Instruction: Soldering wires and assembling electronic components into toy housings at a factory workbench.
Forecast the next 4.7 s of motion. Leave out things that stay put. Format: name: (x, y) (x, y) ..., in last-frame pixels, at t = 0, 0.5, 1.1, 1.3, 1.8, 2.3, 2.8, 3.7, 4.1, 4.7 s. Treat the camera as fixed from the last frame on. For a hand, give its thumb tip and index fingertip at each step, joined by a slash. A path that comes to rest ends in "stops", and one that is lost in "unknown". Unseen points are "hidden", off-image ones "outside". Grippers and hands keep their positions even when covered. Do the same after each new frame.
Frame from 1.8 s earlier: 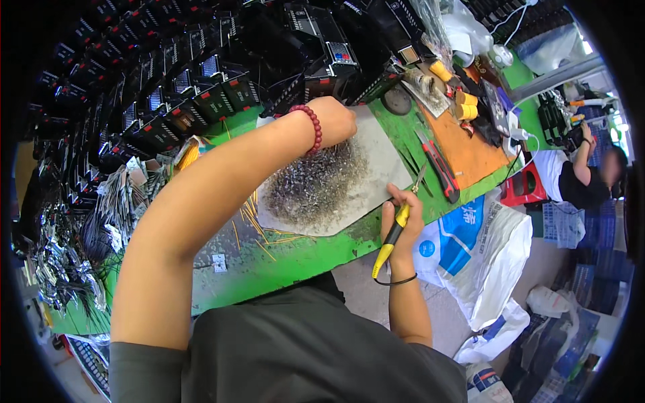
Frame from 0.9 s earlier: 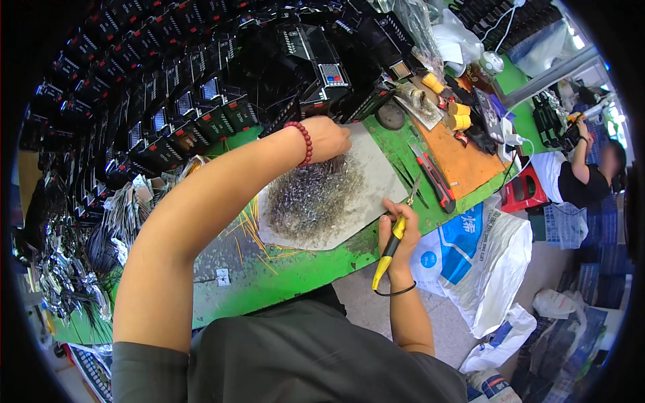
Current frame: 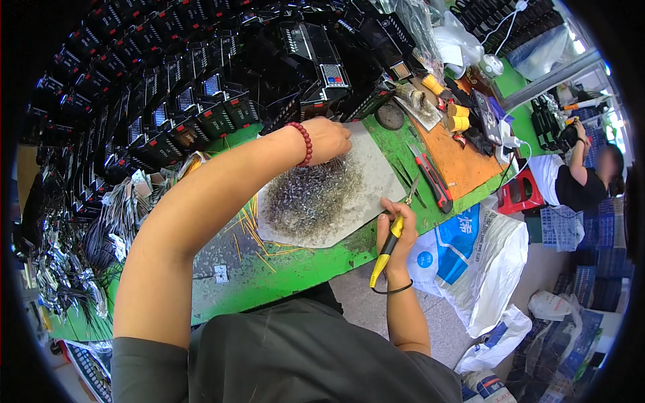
yellow and black soldering iron: (393, 236) (394, 235) (395, 237) (395, 236) (397, 235) (396, 235) (397, 233) (401, 240) (310, 272) (294, 281)
bunch of silver solder wire pieces: hidden (346, 172) (319, 175) (316, 180) (319, 180) (332, 179) (327, 181) (316, 184) stops
left hand: (336, 151)/(337, 148) (327, 194)/(329, 189) (311, 237)/(333, 206) (307, 249)/(331, 213) (300, 190)/(306, 164) (330, 165)/(334, 143) (323, 168)/(324, 151) (169, 287)/(161, 279) (113, 291)/(111, 288) (130, 258)/(123, 250)
right hand: (382, 215)/(393, 205) (383, 214)/(394, 204) (385, 213)/(397, 203) (385, 213)/(396, 203) (386, 213)/(397, 203) (386, 213)/(396, 203) (387, 213)/(398, 204) (391, 202)/(401, 191) (289, 237)/(294, 223) (273, 252)/(275, 237)

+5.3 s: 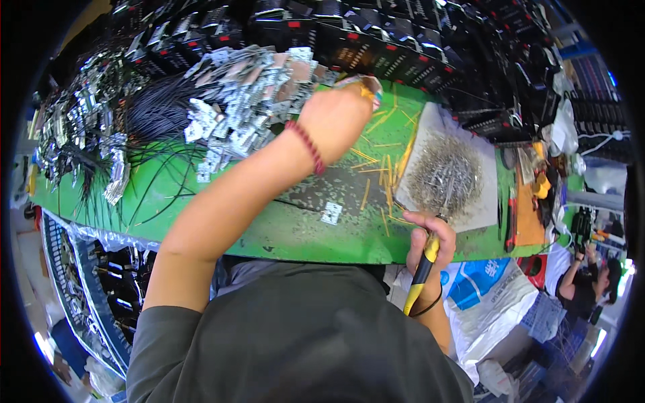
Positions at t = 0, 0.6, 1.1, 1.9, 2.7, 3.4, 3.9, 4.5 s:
yellow and black soldering iron: (427, 260) (489, 263) (467, 249) (467, 242) (465, 243) (402, 255) (391, 258) (394, 260)
short yellow wire: hidden hidden hidden hidden (377, 96) (315, 223) stops
left hand: (350, 115)/(349, 112) (347, 97)/(348, 94) (350, 91)/(347, 90) (358, 96)/(354, 90) (363, 100)/(360, 95) (302, 226)/(302, 222) (303, 221)/(303, 218) (304, 221)/(303, 218)
right hand: (415, 229)/(428, 217) (492, 259)/(495, 226) (455, 232)/(456, 227) (451, 223)/(455, 218) (455, 227)/(457, 221) (378, 247)/(384, 237) (365, 248)/(372, 237) (368, 251)/(376, 239)

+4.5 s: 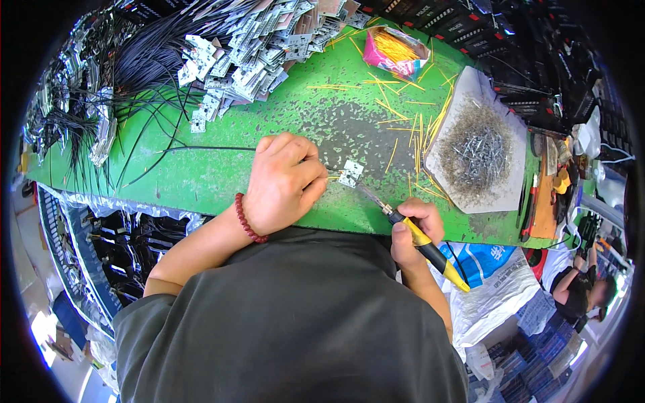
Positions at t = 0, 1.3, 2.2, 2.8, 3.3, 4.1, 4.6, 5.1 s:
yellow and black soldering iron: (419, 237) (457, 240) (483, 222) (481, 225) (447, 236) (438, 237) (436, 236) (405, 211)
small square circuit board with black wire: (351, 173) (377, 170) stops
short yellow wire: (333, 178) (351, 181) stops
short yellow wire: hidden hidden (329, 108) (322, 114) (355, 175) stops
left hand: (319, 180)/(319, 177) (330, 87)/(322, 83) (312, 116)/(311, 106) (307, 117)/(303, 112) (333, 171)/(332, 167) (344, 181)/(343, 179) (345, 183)/(343, 181) (333, 180)/(334, 178)
right hand: (391, 223)/(401, 210) (445, 222)/(448, 210) (473, 196)/(477, 190) (469, 198)/(475, 192) (428, 219)/(432, 207) (414, 219)/(421, 210) (411, 217)/(422, 204) (381, 188)/(387, 167)

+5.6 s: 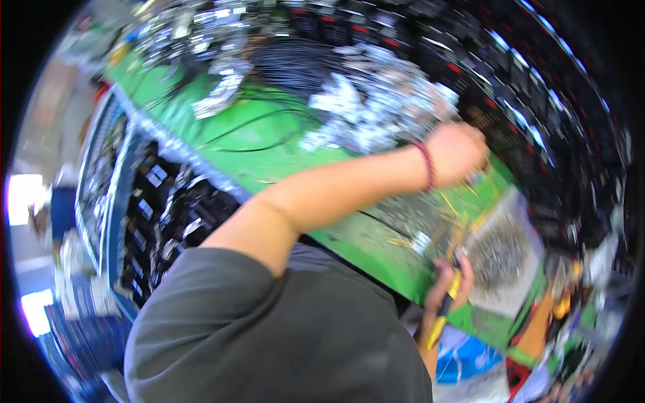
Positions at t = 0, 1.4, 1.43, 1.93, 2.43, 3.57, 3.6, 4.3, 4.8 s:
yellow and black soldering iron: (450, 294) (478, 312) (481, 316) (500, 328) (528, 285) (434, 267) (433, 268) (446, 275) (442, 277)
LED board strip with black wires: hidden (329, 153) (348, 163) (333, 154) (521, 215) (291, 153) (295, 155) (290, 154) (290, 154)
left hand: (467, 172)/(470, 161) (265, 182)/(286, 155) (287, 193)/(307, 168) (337, 217)/(381, 106) (501, 229)/(528, 244) (286, 143)/(293, 130) (289, 137)/(298, 125) (412, 251)/(418, 247) (410, 247)/(414, 243)
right hand: (444, 268)/(461, 254) (479, 292)/(491, 275) (484, 297)/(496, 279) (502, 307)/(515, 285) (494, 231)/(542, 224) (420, 246)/(425, 238) (421, 243)/(426, 237) (431, 251)/(446, 242) (423, 253)/(446, 243)

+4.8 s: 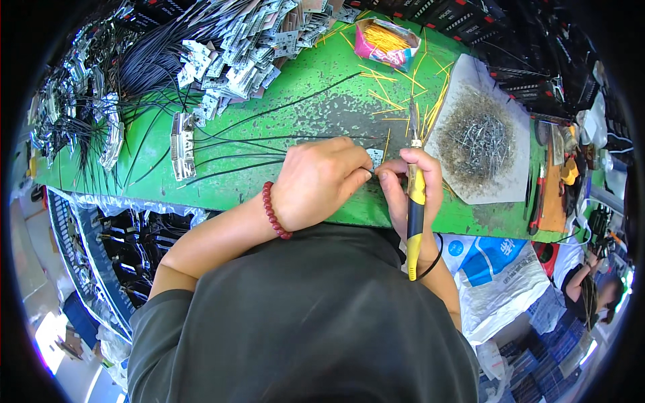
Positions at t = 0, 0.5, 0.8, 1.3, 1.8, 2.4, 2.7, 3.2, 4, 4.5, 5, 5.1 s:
yellow and black soldering iron: (415, 191) (411, 192) (421, 194) (421, 198) (420, 196) (426, 196) (499, 221) (512, 222) (503, 220) (458, 220) (450, 225) (448, 224)
right hand: (379, 173)/(401, 150) (375, 176)/(397, 152) (381, 175)/(407, 151) (386, 178)/(412, 157) (386, 176)/(410, 154) (407, 176)/(420, 151) (499, 204)/(487, 176) (500, 202)/(505, 199) (492, 200)/(496, 195) (441, 211)/(446, 200) (426, 208)/(435, 203) (424, 208)/(433, 202)

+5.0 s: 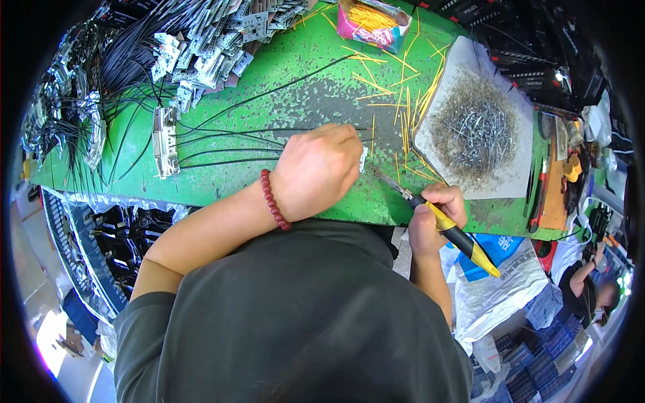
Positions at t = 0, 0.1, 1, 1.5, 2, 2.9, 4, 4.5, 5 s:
yellow and black soldering iron: (443, 223) (442, 221) (442, 222) (445, 225) (444, 213) (422, 202) (433, 192) (453, 218) (442, 220)
right hand: (418, 203)/(428, 197) (416, 203)/(426, 197) (415, 201)/(426, 196) (418, 206)/(430, 199) (424, 184)/(432, 163) (389, 170)/(414, 152) (402, 166)/(418, 142) (435, 200)/(437, 186) (412, 201)/(421, 192)

